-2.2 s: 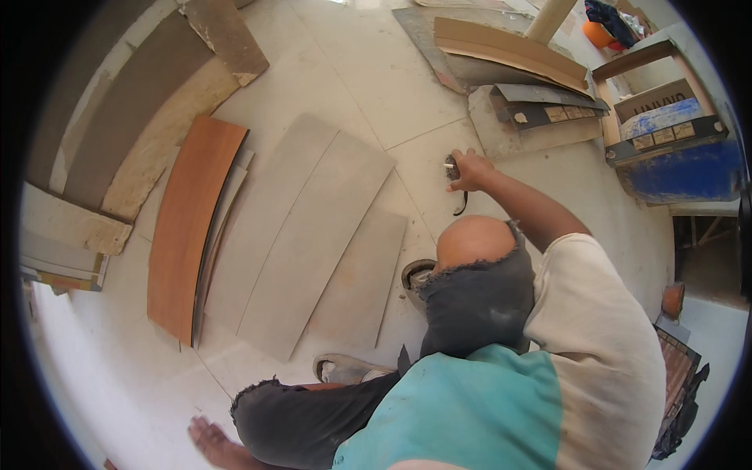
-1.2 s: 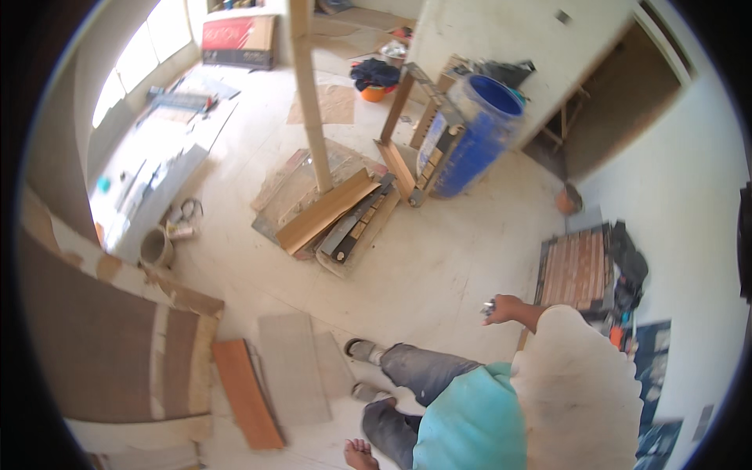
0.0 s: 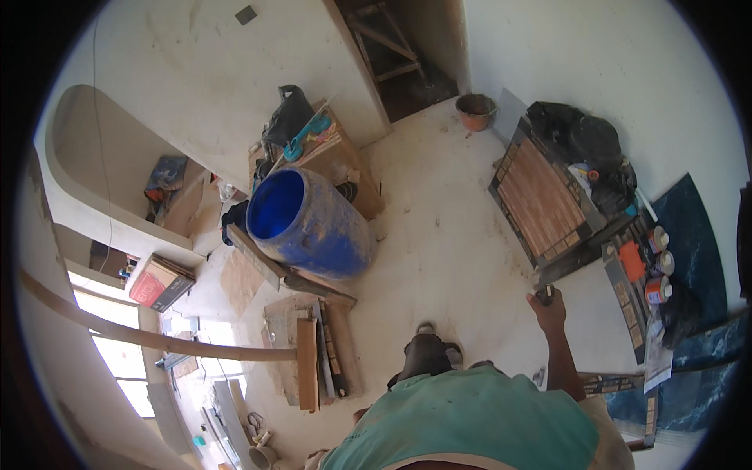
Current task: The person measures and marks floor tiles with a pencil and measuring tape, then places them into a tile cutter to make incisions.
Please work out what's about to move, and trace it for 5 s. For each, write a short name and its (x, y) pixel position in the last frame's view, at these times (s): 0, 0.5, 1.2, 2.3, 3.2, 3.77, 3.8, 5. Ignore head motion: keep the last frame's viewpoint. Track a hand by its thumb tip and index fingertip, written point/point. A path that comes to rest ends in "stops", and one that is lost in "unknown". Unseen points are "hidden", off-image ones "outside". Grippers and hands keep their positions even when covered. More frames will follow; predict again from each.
black tape measure: (545, 295) (514, 158) (463, 51) (391, 7) (355, 7) (357, 8) (357, 8) hidden
left hand: (365, 398)/(367, 403) (388, 263)/(388, 266) (405, 195)/(410, 206) (393, 121)/(390, 126) (409, 119)/(414, 122) (410, 95)/(414, 94) (410, 95)/(413, 94) (417, 70)/(424, 75)
right hand: (530, 297)/(545, 293) (520, 156)/(531, 152) (456, 54)/(464, 53) (387, 10)/(393, 9) (357, 11)/(357, 6) (356, 5)/(356, 6) (356, 5)/(356, 7) (350, 18)/(347, 22)

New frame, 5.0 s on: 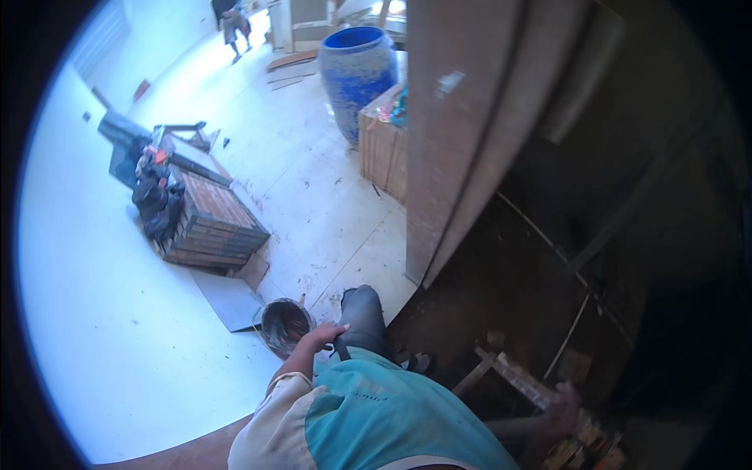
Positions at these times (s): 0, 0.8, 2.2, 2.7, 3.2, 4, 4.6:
left hand: (346, 326)/(342, 331) (284, 296)/(289, 306) (247, 144)/(248, 148) (259, 111)/(259, 117) (263, 104)/(266, 110) (284, 102)/(285, 105) (271, 105)/(279, 107)
right hand: (559, 396)/(565, 385) (342, 184)/(357, 182) (294, 48)/(302, 49) (293, 32)/(298, 33) (278, 37)/(281, 38) (262, 47)/(263, 50) (250, 52)/(251, 55)

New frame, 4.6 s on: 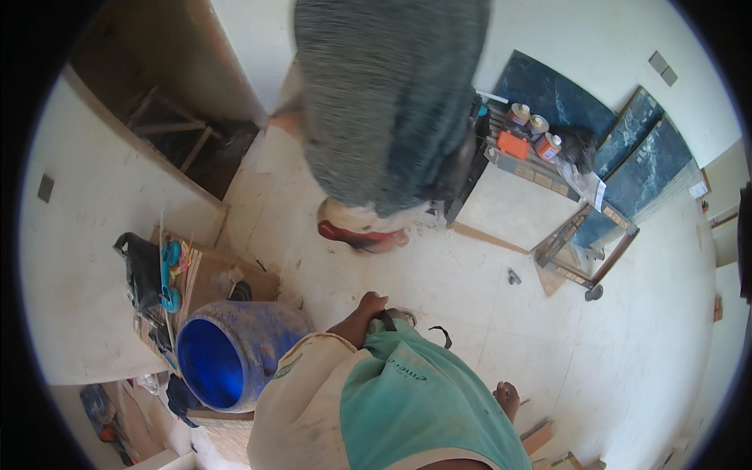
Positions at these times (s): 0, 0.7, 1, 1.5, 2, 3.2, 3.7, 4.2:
left hand: (388, 299)/(379, 304) (396, 290)/(386, 290) (382, 290)/(376, 291) (411, 287)/(402, 287) (486, 296)/(478, 291) (556, 402)/(554, 391) (540, 399)/(541, 391) (531, 400)/(533, 395)
right hand: (500, 384)/(504, 384) (479, 397)/(474, 404) (472, 401)/(461, 409) (424, 444)/(408, 440) (386, 420)/(368, 417) (460, 446)/(460, 433) (474, 451)/(468, 443) (453, 442)/(448, 436)

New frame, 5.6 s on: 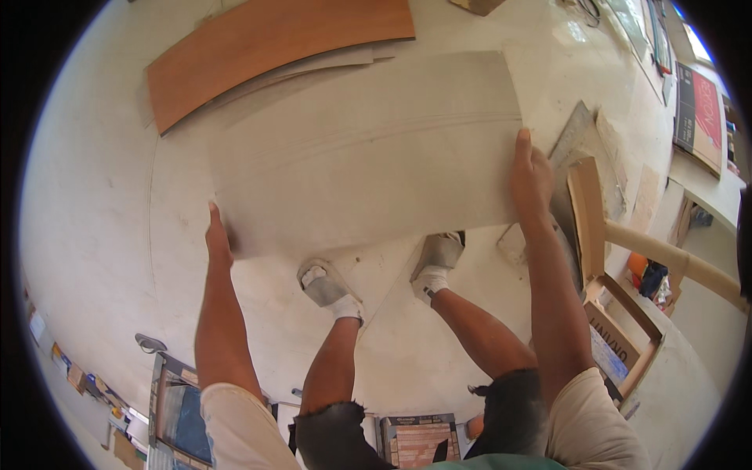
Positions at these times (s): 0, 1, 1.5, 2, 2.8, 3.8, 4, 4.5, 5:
large gray tile with a marked line: (367, 153) (712, 352) hidden hidden hidden hidden hidden hidden hidden
right hand: (527, 139)/(520, 166) (667, 386)/(642, 395) (707, 324)/(687, 325) (736, 258)/(724, 255) unknown

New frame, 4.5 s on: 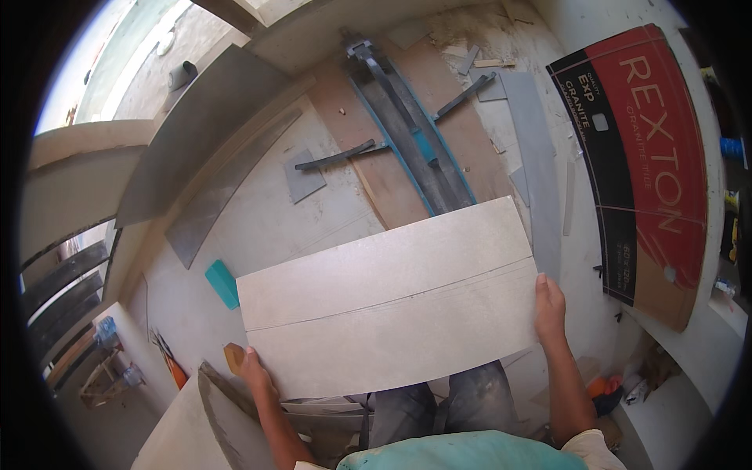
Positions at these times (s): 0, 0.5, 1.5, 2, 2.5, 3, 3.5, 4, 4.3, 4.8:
large gray tile with a marked line: (394, 300) (311, 224) (333, 207) (330, 208) (333, 203) stops
tile cutter lever with teal grip: (397, 103) (397, 103) (397, 103) (395, 72) (396, 94) (381, 94) (372, 106) (385, 121) (394, 119) (408, 120)
left hand: (249, 346)/(259, 345) (227, 315)/(236, 318) (264, 272)/(273, 273) (267, 271)/(275, 271) (271, 268)/(280, 269) stops
right hand: (542, 277)/(534, 290) (383, 159)/(403, 169) (392, 140)/(404, 122) (418, 100)/(436, 79) (415, 136)/(437, 120) (429, 143)/(446, 139) (435, 153)/(453, 147) (446, 171)/(465, 161) (450, 182)/(462, 173) (463, 197)/(463, 195)

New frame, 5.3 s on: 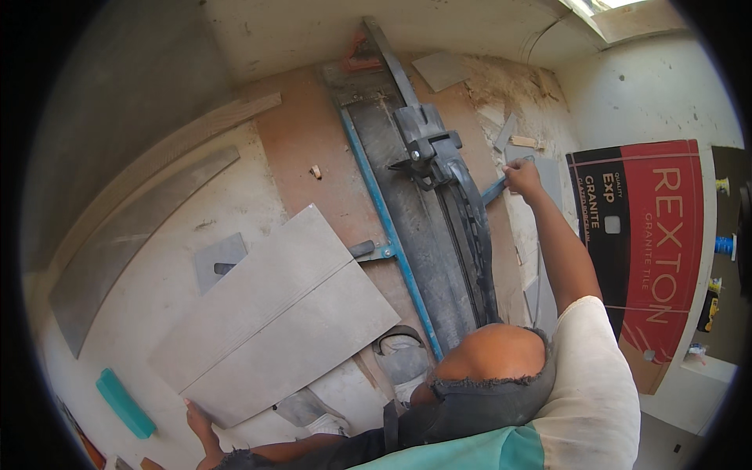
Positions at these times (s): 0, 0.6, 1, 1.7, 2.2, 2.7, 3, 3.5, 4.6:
large gray tile with a marked line: (276, 317) (278, 333) (276, 336) (277, 329) stops
small gray tile scrap strip: (506, 132) (511, 133) (508, 132) (403, 101) (404, 107) (404, 104) (393, 122) (400, 101) (404, 103)
right hand: (505, 170)/(508, 174) (501, 152)/(513, 160) (504, 152)/(506, 155) (453, 137)/(449, 125) (459, 139)/(455, 127) (450, 146)/(446, 132) (447, 157)/(442, 138) (451, 140)/(445, 125) (449, 152)/(448, 134)

